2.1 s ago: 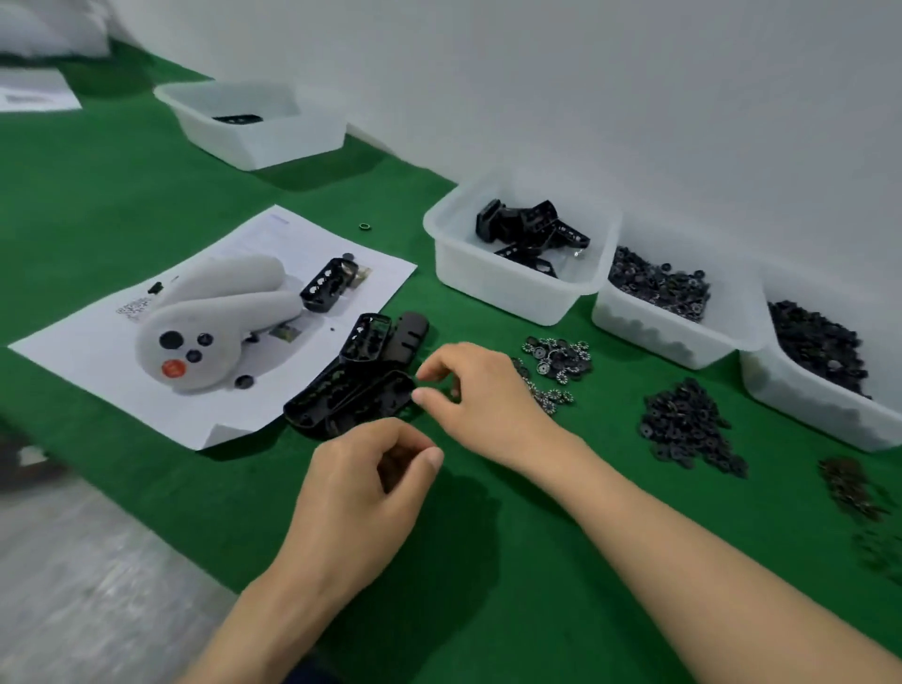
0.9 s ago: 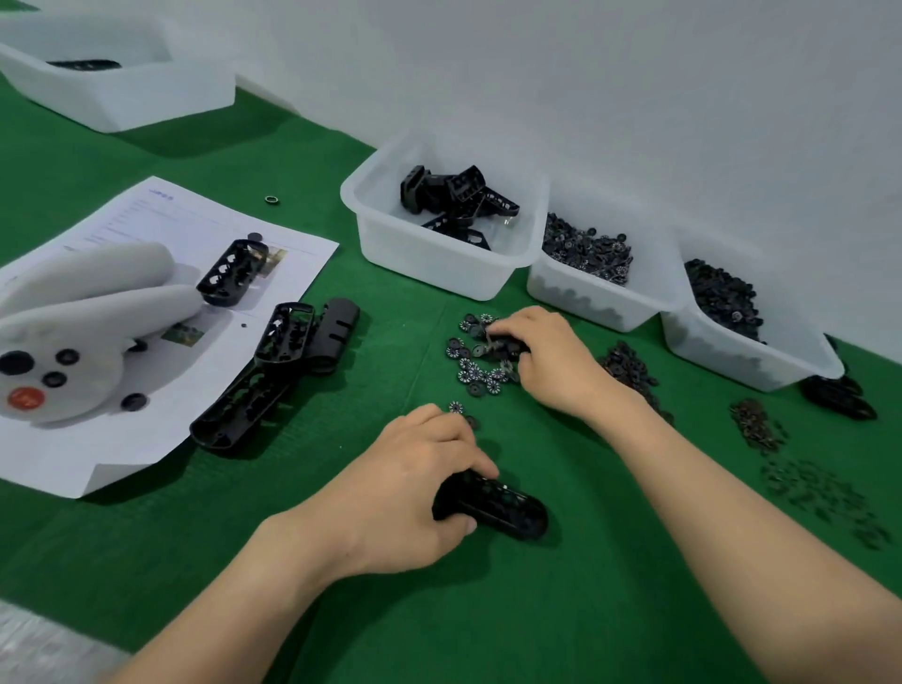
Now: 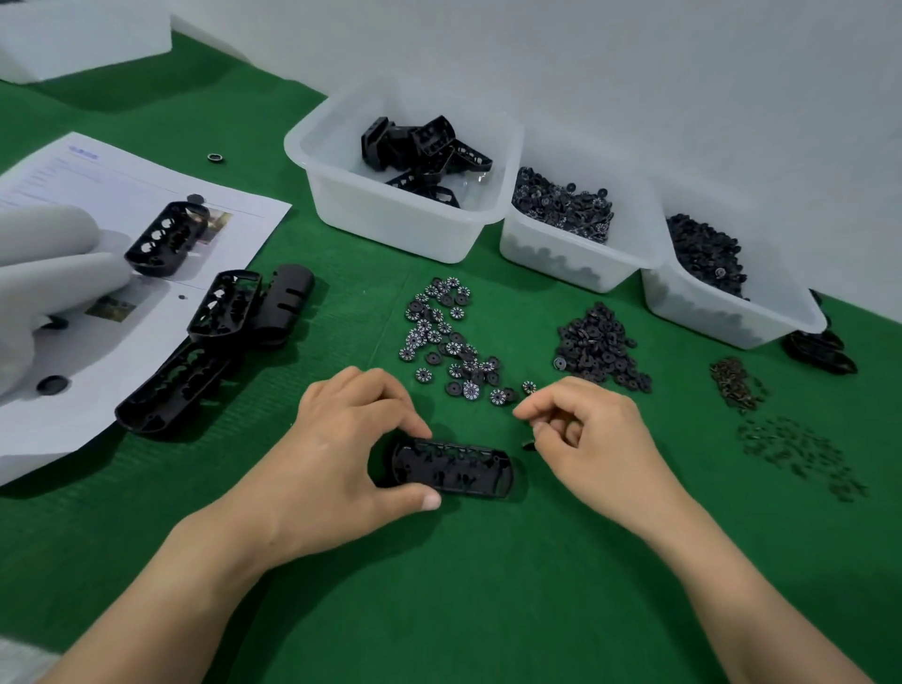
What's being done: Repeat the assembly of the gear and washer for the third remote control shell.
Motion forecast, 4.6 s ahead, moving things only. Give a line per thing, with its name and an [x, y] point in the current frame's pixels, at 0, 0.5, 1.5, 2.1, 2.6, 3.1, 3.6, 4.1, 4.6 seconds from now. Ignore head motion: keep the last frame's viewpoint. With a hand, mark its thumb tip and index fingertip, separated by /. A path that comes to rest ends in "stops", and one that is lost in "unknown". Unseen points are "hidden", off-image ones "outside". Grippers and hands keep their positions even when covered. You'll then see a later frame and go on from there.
black plastic shell: [451, 467] [469, 469] [463, 461] [470, 466] stops
small black numbered gear: [530, 446] [527, 434] [449, 452] stops
small black numbered gear: hidden hidden [454, 389] [454, 389] [454, 389] [474, 452] stops
left hand: [451, 506]/[440, 442] [470, 508]/[453, 437] [450, 492]/[441, 439] stops
right hand: [536, 423]/[512, 423] [535, 446]/[524, 427] [453, 461]/[444, 446] [466, 396]/[455, 377] [453, 394]/[446, 383] [478, 465]/[471, 454] [472, 460]/[458, 451] [483, 430]/[459, 404] [483, 409]/[478, 388]

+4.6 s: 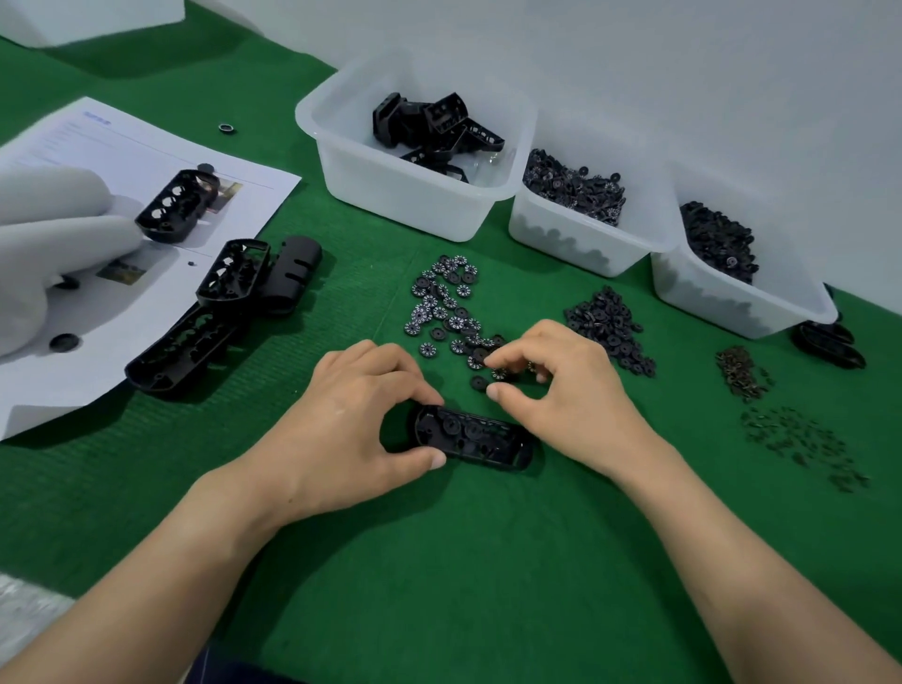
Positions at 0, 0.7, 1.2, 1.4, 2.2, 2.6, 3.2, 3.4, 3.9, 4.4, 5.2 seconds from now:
black plastic shell: [472, 437] [472, 436] [474, 436] [474, 436] [632, 465] [632, 461] [618, 449] stops
small black numbered gear: [481, 382] [497, 430] [497, 433] [685, 446] stops
small black washer: hidden hidden hidden hidden hidden [588, 392] [588, 391] [588, 393] [588, 396] [576, 438] [573, 437]
left hand: [452, 459]/[446, 405] [455, 459]/[446, 408] [456, 457]/[448, 408] [460, 457]/[447, 407] [626, 479]/[615, 417] [616, 480]/[603, 423] [606, 469]/[594, 405] [606, 469]/[592, 404] [610, 469]/[596, 408] [605, 468]/[591, 410] [600, 469]/[589, 413]
right hand: [486, 385]/[481, 364] [494, 439]/[489, 425] [494, 441]/[488, 428] [525, 421]/[505, 418] [597, 371]/[601, 368] [610, 398]/[617, 388] [609, 404]/[602, 381] [601, 396]/[602, 391] [602, 401]/[600, 389] [605, 444]/[598, 431] [594, 442]/[586, 434]

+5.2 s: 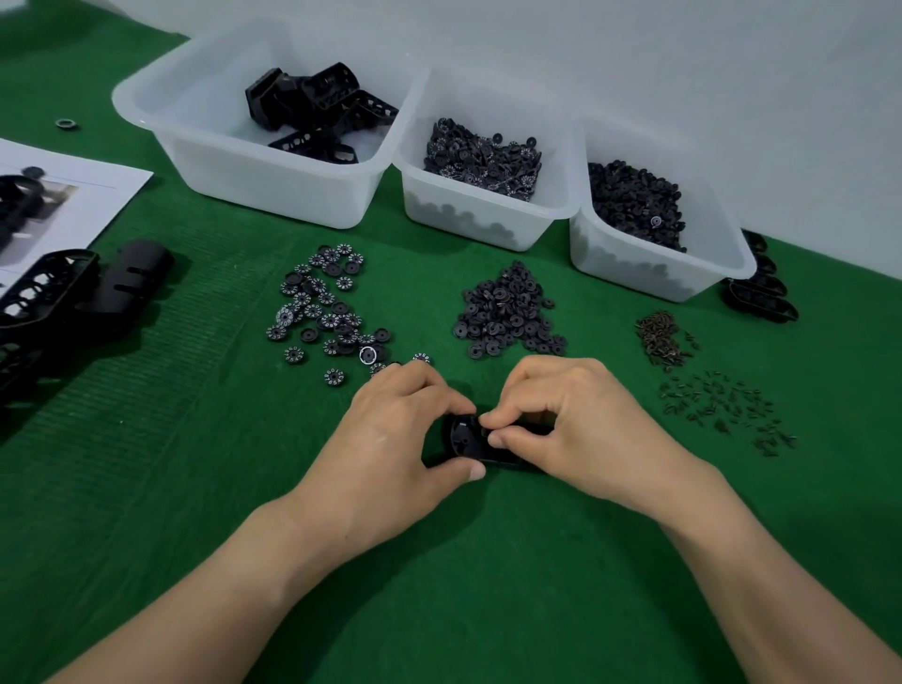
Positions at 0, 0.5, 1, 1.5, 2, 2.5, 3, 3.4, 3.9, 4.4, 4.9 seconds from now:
black plastic shell: [507, 441] [509, 444] [508, 442] [508, 443] [509, 443] [507, 443] [524, 451] [675, 510] [765, 506] [758, 505] [755, 506]
small black washer: [486, 429] [728, 493] stops
small black washer: [476, 351] [478, 353] [510, 432] [508, 432] [749, 498] stops
small black washer: hidden hidden hidden hidden [492, 350] [530, 437] [775, 504] stops
tiny metal spring: hidden hidden hidden hidden hidden hidden hidden hidden hidden [758, 441] [741, 484]
left hand: [488, 467]/[480, 406] [489, 466]/[480, 404] [488, 467]/[479, 406] [490, 465]/[480, 404] [490, 464]/[483, 406] [490, 466]/[483, 407] [504, 472]/[499, 409] [668, 522]/[659, 461] [767, 531]/[734, 476] [755, 533]/[717, 476] [750, 532]/[713, 480]
right hand: [483, 438]/[474, 430] [475, 355]/[466, 344] [515, 438]/[502, 421] [511, 442]/[494, 423] [492, 352]/[485, 344] [531, 443]/[523, 428] [623, 443]/[609, 426] [731, 497]/[737, 490] [792, 472]/[791, 466] [754, 438]/[743, 431] [739, 485]/[742, 485]

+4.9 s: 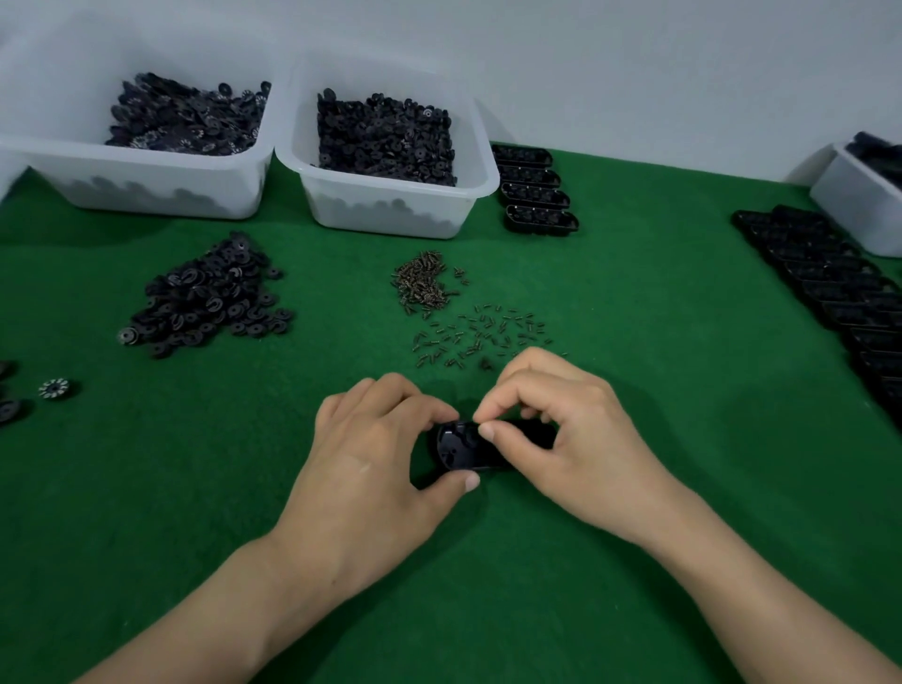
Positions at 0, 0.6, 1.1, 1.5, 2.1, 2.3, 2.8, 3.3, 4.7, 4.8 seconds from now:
tiny metal spring: hidden hidden hidden hidden [509, 358] [512, 367] [489, 435] stops
right hand: [482, 426]/[477, 427] [477, 431]/[474, 428] [496, 414]/[478, 406] [511, 344]/[507, 354] [512, 352]/[507, 356] [507, 367]/[516, 374] [486, 441]/[486, 438] [494, 435]/[489, 434] [512, 435]/[513, 434] [512, 436]/[513, 435]

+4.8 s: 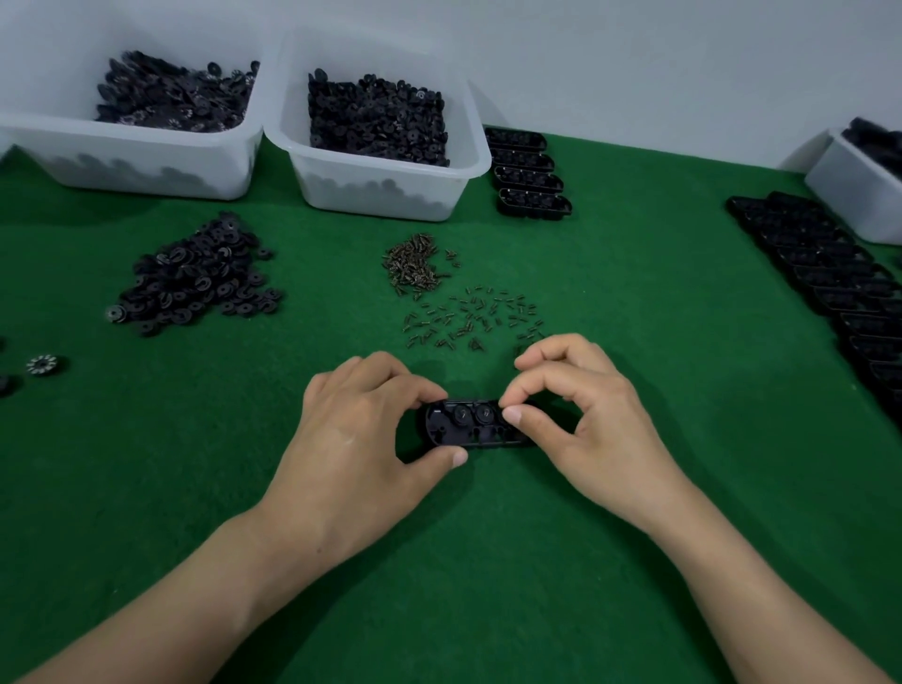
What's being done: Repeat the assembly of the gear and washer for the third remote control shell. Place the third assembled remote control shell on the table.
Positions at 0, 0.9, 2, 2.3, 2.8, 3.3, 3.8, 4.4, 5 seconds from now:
black plastic shell: [483, 423] [484, 423] [545, 231] [545, 227] [525, 227] stops
left hand: [471, 453]/[453, 401] [470, 453]/[453, 402] [535, 247]/[523, 215] [525, 238]/[521, 205] [81, 437]/[81, 434] outside outside outside outside
right hand: [501, 414]/[502, 413] [524, 451]/[538, 439] [571, 246]/[573, 244] [574, 244]/[576, 231] [282, 439]/[277, 433] outside outside outside outside

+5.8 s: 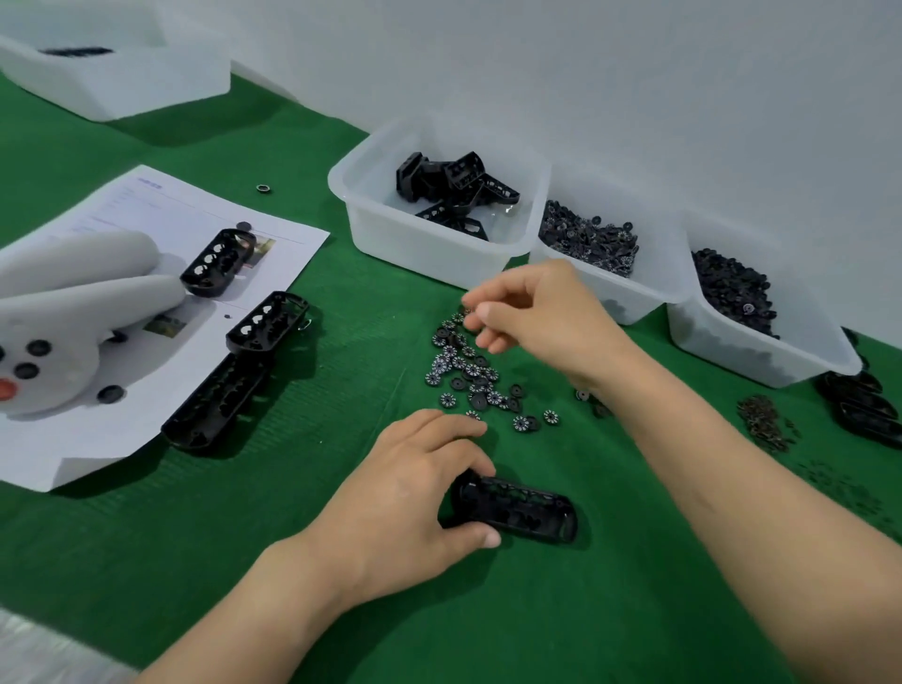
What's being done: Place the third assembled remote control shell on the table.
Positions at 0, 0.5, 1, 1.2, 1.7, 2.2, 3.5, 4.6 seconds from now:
small black numbered gear: [551, 417] [557, 430] [554, 443] [511, 475] [497, 485] stops
small black numbered gear: [521, 423] [521, 423] [521, 423] [521, 423] [521, 423] [522, 428] [522, 466] [518, 493]
left hand: [511, 540]/[507, 473] [516, 543]/[499, 470] [509, 538]/[486, 472] stops
right hand: [480, 312]/[462, 304] [557, 433]/[549, 429] [550, 449]/[546, 441] [515, 483]/[505, 469] [501, 498]/[488, 487] [521, 429]/[516, 419] [522, 473]/[508, 455] [521, 497]/[505, 488]

